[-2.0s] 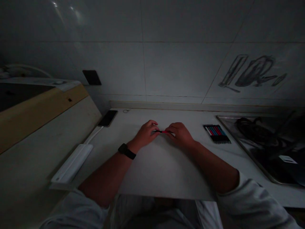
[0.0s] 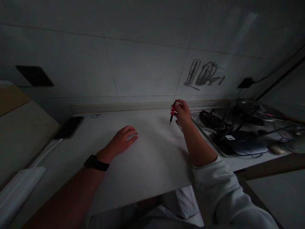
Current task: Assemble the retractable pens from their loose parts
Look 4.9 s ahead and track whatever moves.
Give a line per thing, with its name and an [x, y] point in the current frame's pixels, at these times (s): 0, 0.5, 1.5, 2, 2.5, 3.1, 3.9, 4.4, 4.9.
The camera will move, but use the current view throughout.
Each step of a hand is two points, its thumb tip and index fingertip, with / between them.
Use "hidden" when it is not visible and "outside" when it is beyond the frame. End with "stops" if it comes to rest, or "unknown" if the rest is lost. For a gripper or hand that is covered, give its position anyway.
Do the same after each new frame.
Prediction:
red retractable pen: [173, 113] [178, 113] [178, 127] stops
right hand: [175, 104]/[176, 102] [180, 105]/[180, 103] [175, 121]/[174, 120] [175, 121]/[174, 119] unknown

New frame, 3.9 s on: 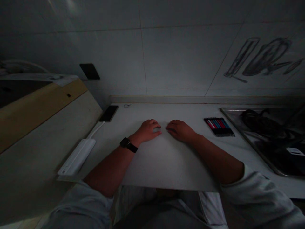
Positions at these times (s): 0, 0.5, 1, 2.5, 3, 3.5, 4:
bunch of colored pens: [220, 127] [220, 127] [220, 127] [220, 127] [222, 126] [204, 127] [181, 129]
left hand: [161, 133]/[161, 128] [161, 133]/[161, 128] [161, 134]/[161, 128] [159, 128]/[161, 121] [160, 129]/[161, 124] [160, 130]/[162, 125] [162, 130]/[162, 126]
right hand: [169, 131]/[166, 130] [169, 131]/[166, 129] [169, 131]/[166, 129] [216, 114]/[222, 109] [207, 126]/[219, 121] [192, 130]/[198, 122] [177, 133]/[177, 127]

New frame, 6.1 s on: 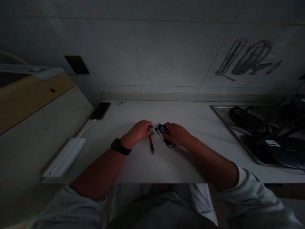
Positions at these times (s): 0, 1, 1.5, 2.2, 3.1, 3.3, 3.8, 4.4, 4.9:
bunch of colored pens: [165, 135] [162, 141] [164, 140] [163, 142] [159, 145] stops
red pen barrel with clip: hidden hidden hidden hidden hidden [166, 144] [168, 144] [167, 126] [157, 120]
left hand: [153, 133]/[152, 129] [156, 130]/[155, 128] [162, 136]/[163, 131] [163, 136]/[163, 129] [155, 136]/[156, 132] [155, 136]/[155, 132] [159, 135]/[160, 129] [157, 128]/[159, 121] [153, 120]/[153, 119]
right hand: [163, 134]/[165, 127] [165, 136]/[163, 128] [169, 135]/[167, 129] [167, 136]/[166, 130] [167, 138]/[164, 133] [167, 138]/[164, 132] [167, 137]/[166, 132] [168, 128]/[166, 122] [165, 122]/[163, 118]

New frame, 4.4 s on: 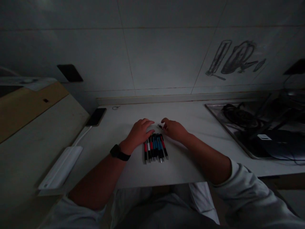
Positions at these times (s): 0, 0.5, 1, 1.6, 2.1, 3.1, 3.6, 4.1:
red pen barrel with clip: [163, 128] [153, 123] [152, 120] stops
left hand: [153, 131]/[155, 124] [149, 123]/[149, 122] [146, 121]/[147, 120] stops
right hand: [164, 130]/[162, 124] [161, 125]/[159, 121] [163, 120]/[162, 122] [163, 122]/[161, 123] stops

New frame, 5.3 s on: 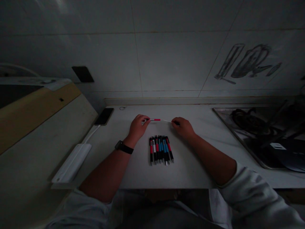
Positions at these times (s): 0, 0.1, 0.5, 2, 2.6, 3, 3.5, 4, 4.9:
red pen barrel with clip: [152, 120] [153, 121] [153, 125] [126, 136] [118, 141] stops
black pen grip section: [176, 123] [175, 124] [175, 124] [175, 125] [175, 123] [170, 124] [160, 127] [156, 124] [156, 125]
thin white ink refill: [166, 121] [165, 122] [166, 123] [165, 124] [168, 118] [172, 118] [169, 123] [172, 119] [182, 117]
left hand: [149, 121]/[149, 120] [149, 121]/[150, 121] [152, 124]/[153, 122] [130, 130]/[133, 129] [121, 136]/[121, 135] [129, 129]/[127, 128] [161, 130]/[160, 128] [158, 128]/[155, 126] [157, 127]/[154, 125]
right hand: [173, 124]/[171, 124] [173, 124]/[171, 124] [172, 125]/[170, 125] [172, 126]/[170, 125] [171, 121]/[171, 122] [171, 120]/[172, 120] [165, 126]/[166, 125] [168, 121]/[170, 121] [182, 118]/[181, 115]

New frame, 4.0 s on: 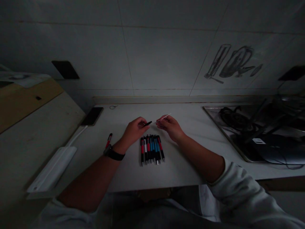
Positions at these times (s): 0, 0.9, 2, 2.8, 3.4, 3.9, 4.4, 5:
black pen grip section: [148, 123] [147, 124] [146, 121] [141, 115] [141, 115] [138, 113] stops
thin white ink refill: [163, 118] [174, 115] hidden hidden hidden [170, 115] stops
small metal pen tip: [156, 123] hidden hidden hidden hidden hidden hidden [160, 116]
tiny pen spring: [145, 128] [145, 128] [145, 128] [145, 128] [145, 128] [146, 123] [154, 110] [177, 109]
left hand: [149, 127]/[147, 125] [148, 126]/[145, 124] [149, 124]/[145, 122] [143, 118]/[141, 117] [143, 118]/[141, 118] [139, 115]/[141, 117] stops
right hand: [160, 120]/[161, 120] [174, 117]/[173, 114] [166, 117]/[164, 113] [161, 112]/[160, 112] [162, 117]/[161, 115] [152, 122]/[147, 123] [156, 113]/[153, 113] [179, 109]/[178, 108]

